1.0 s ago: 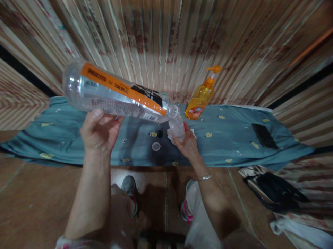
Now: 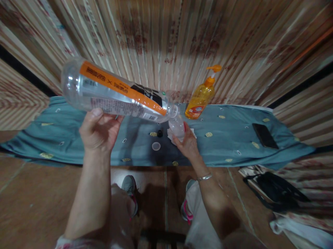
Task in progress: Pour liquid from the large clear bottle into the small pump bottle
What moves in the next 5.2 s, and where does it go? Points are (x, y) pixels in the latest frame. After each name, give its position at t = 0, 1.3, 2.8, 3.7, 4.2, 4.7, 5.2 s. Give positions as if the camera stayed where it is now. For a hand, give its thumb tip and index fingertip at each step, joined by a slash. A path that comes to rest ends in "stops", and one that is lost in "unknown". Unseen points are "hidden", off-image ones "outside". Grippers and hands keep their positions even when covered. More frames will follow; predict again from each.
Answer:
left hand: (107, 110)/(102, 108) (107, 109)/(98, 96) (105, 110)/(98, 100) (107, 109)/(102, 109) (107, 109)/(100, 98) stops

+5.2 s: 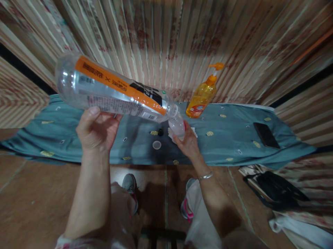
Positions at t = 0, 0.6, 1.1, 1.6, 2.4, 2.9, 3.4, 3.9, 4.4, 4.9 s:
large clear bottle with orange label: (114, 89) (114, 88) (113, 88) (112, 87) (113, 87) (114, 88) (114, 88) (115, 92) (115, 94) (115, 96)
left hand: (106, 109)/(98, 98) (105, 108)/(98, 100) (105, 107)/(95, 95) (105, 107)/(96, 86) (104, 106)/(96, 93) (104, 106)/(94, 87) (105, 106)/(95, 90) (104, 106)/(93, 87) (102, 107)/(92, 92) (101, 108)/(96, 97)

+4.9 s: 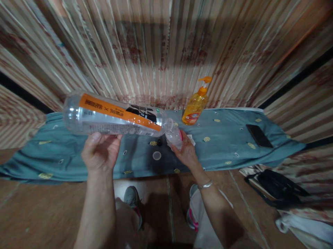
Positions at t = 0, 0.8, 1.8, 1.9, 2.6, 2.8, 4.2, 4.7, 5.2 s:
left hand: (105, 131)/(99, 121) (102, 133)/(98, 126) (102, 133)/(95, 122) (102, 133)/(96, 121) (103, 132)/(97, 130) (103, 133)/(96, 121) (102, 132)/(93, 120) (102, 133)/(93, 120) (102, 133)/(96, 123)

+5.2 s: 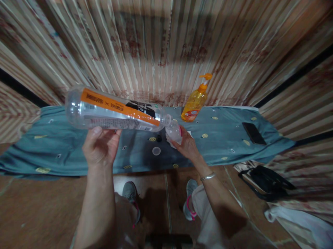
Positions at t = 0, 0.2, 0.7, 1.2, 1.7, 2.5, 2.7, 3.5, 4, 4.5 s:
left hand: (105, 126)/(98, 116) (105, 126)/(95, 114) (107, 125)/(97, 115) (109, 124)/(103, 119) (109, 123)/(102, 112) (110, 123)/(106, 118) (112, 122)/(107, 116) (111, 124)/(105, 121) (110, 124)/(106, 129) (109, 125)/(101, 116)

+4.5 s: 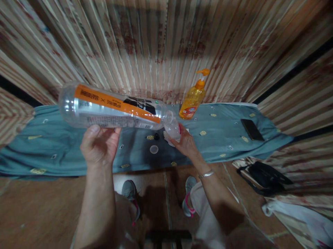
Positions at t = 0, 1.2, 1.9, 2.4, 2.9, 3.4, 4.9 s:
large clear bottle with orange label: (113, 110) (107, 108) (115, 111) (116, 112) (119, 113) (117, 113) (119, 105)
left hand: (100, 124)/(92, 114) (99, 120)/(91, 112) (106, 121)/(101, 119) (102, 121)/(103, 123) (106, 121)/(107, 121) (110, 120)/(107, 122) (118, 116)/(114, 121)

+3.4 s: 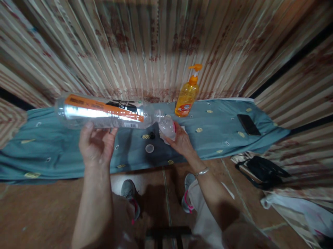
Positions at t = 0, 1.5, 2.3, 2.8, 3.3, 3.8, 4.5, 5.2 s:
large clear bottle with orange label: (105, 113) (104, 106) (106, 101) (110, 100) (110, 100) (109, 104) (107, 105) (105, 103)
left hand: (96, 121)/(96, 123) (102, 117)/(101, 123) (104, 111)/(102, 124) (105, 110)/(99, 119) (103, 106)/(99, 115) (101, 111)/(103, 115) (105, 114)/(104, 115) (106, 114)/(100, 117)

